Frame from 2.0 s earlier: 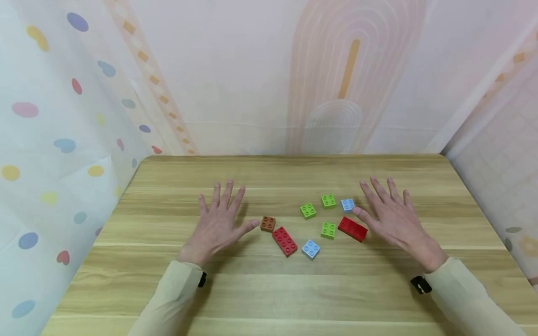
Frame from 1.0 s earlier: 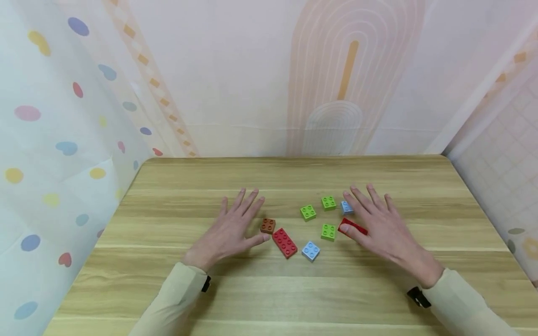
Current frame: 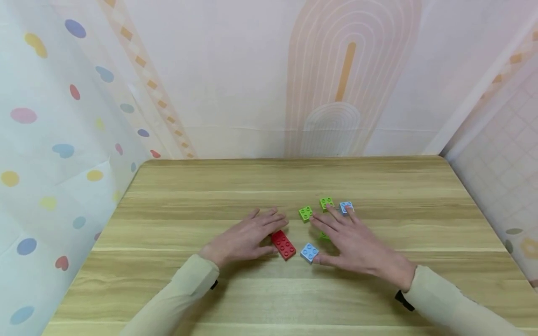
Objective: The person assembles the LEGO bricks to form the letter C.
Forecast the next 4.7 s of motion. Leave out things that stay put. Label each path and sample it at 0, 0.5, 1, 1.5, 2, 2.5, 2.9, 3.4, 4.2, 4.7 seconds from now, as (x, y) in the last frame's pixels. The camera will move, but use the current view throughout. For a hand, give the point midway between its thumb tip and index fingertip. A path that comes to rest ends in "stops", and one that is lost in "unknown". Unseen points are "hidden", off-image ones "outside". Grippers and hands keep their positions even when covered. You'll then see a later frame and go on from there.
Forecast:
red long LEGO plate: (283, 245) (284, 245) (287, 248) (292, 251) stops
light blue square LEGO brick: (309, 252) (309, 252) (313, 245) (319, 239) (313, 246) (309, 248) stops
left hand: (271, 235) (271, 241) (272, 245) (277, 253) (278, 253) (278, 252) (278, 253) (278, 254) (279, 250) (279, 249)
right hand: (299, 236) (293, 250) (298, 244) (305, 238) (299, 245) (294, 247) stops

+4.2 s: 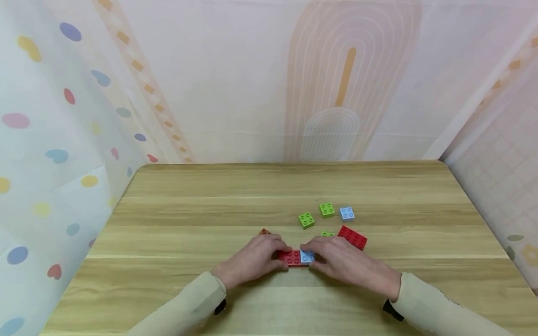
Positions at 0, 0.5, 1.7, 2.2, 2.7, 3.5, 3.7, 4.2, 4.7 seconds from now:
brown square LEGO brick: (265, 231) (265, 231) (266, 239) (265, 238) (270, 240) (281, 244) (282, 245) (285, 251) (286, 254)
left hand: (279, 257) (278, 256) (257, 238) (255, 236) (259, 238) (270, 242) (272, 244) (275, 249) (277, 252)

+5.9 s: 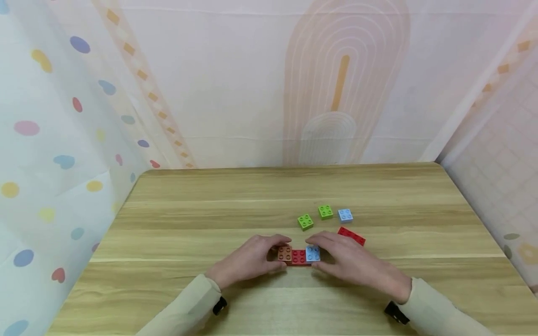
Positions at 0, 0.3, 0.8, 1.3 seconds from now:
right hand: (297, 252) (305, 243) (311, 237) (310, 238)

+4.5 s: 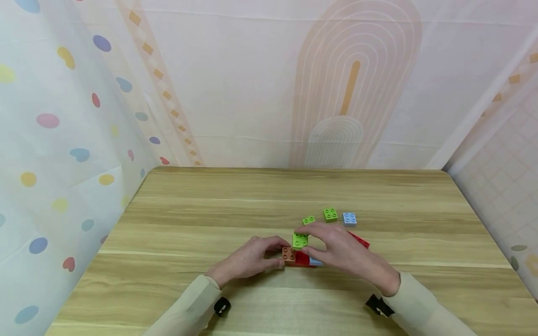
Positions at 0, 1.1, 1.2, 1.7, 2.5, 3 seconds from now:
lime green square LEGO brick: (300, 241) (291, 247) (291, 248) stops
right hand: (286, 240) (277, 247) (277, 248) (276, 252) (276, 252) (296, 235)

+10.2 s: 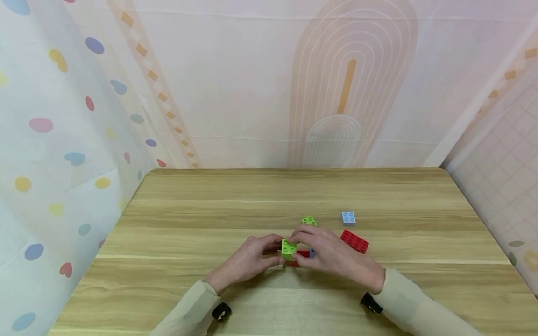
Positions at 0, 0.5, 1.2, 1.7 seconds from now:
right hand: (278, 250) (278, 251) (284, 245) (312, 229)

